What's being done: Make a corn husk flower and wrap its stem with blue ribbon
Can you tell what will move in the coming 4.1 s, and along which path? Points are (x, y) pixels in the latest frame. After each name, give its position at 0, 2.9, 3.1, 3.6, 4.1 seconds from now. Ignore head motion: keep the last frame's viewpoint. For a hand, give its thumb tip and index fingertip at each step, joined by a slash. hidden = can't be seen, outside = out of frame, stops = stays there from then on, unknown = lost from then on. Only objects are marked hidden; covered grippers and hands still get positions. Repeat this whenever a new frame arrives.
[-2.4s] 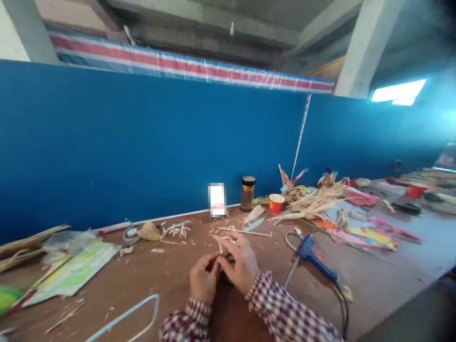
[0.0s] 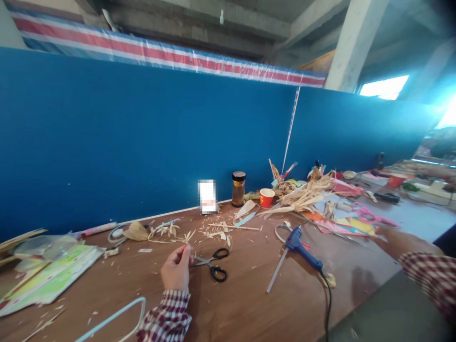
corn husk flower: (188, 238) (198, 240) (194, 240) stops
blue hot glue gun: (297, 243) hidden (249, 214) (227, 233) (221, 244)
left hand: (190, 245)/(188, 245) (199, 248)/(198, 246) (199, 248)/(197, 245) (196, 246)/(195, 245) (195, 246)/(195, 245)

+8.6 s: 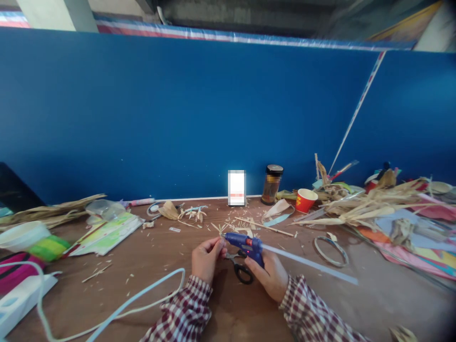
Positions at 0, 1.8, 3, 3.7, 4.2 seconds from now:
blue hot glue gun: (249, 246) hidden (346, 264) stops
small corn husk petal: hidden hidden (255, 235) (240, 231) (232, 235)
left hand: (224, 239)/(224, 238) (225, 240)/(222, 238) (218, 237)/(216, 235) (223, 240)/(221, 238) (232, 244)/(229, 241)

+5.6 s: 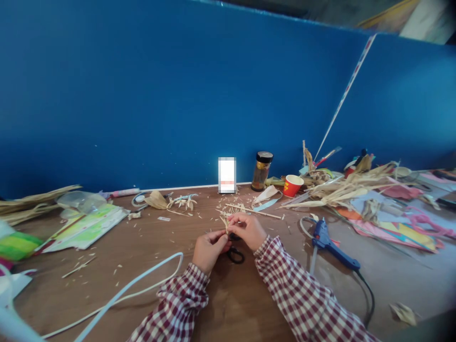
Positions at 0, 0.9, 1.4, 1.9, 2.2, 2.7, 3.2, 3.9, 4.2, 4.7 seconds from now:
corn husk flower: (227, 227) (225, 226) (225, 225) (223, 223) (219, 220) (220, 222) stops
left hand: (230, 234)/(230, 231) (230, 234)/(229, 233) (229, 234)/(230, 234) (225, 230)/(225, 231) (220, 229)/(221, 227) (222, 231)/(222, 229) stops
right hand: (229, 228)/(230, 228) (228, 228)/(230, 229) (228, 229)/(229, 229) (229, 228)/(230, 211) (226, 226)/(224, 225) (223, 231)/(223, 227) (225, 229)/(224, 226) (224, 229)/(223, 228) stops

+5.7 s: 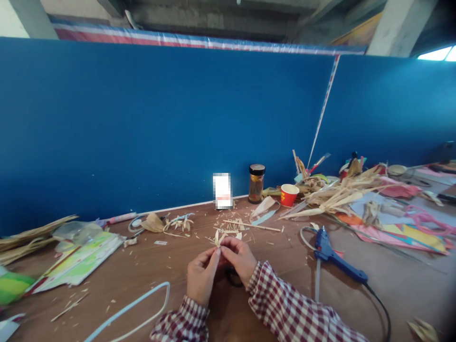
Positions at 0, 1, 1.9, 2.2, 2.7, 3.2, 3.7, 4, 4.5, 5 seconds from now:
right hand: (219, 247)/(219, 246) (222, 246)/(220, 249) (222, 246)/(221, 249) (221, 247)/(220, 248) (220, 248)/(222, 250) (221, 251)/(223, 250) (221, 251)/(224, 251) (221, 251)/(223, 248) (221, 251)/(229, 240) (221, 251)/(227, 235)

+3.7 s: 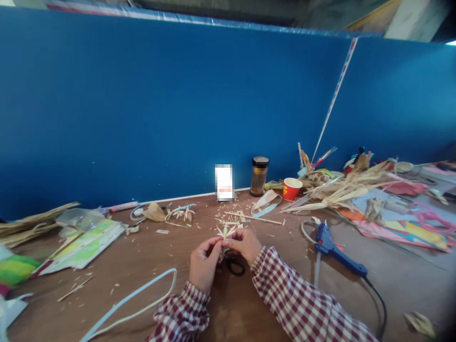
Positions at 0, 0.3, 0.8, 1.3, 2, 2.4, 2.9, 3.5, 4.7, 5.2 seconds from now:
right hand: (223, 241)/(226, 241) (222, 241)/(225, 238) (223, 241)/(230, 231) (223, 241)/(229, 226) (223, 241)/(230, 224) (223, 239)/(231, 224) (223, 239)/(230, 227) stops

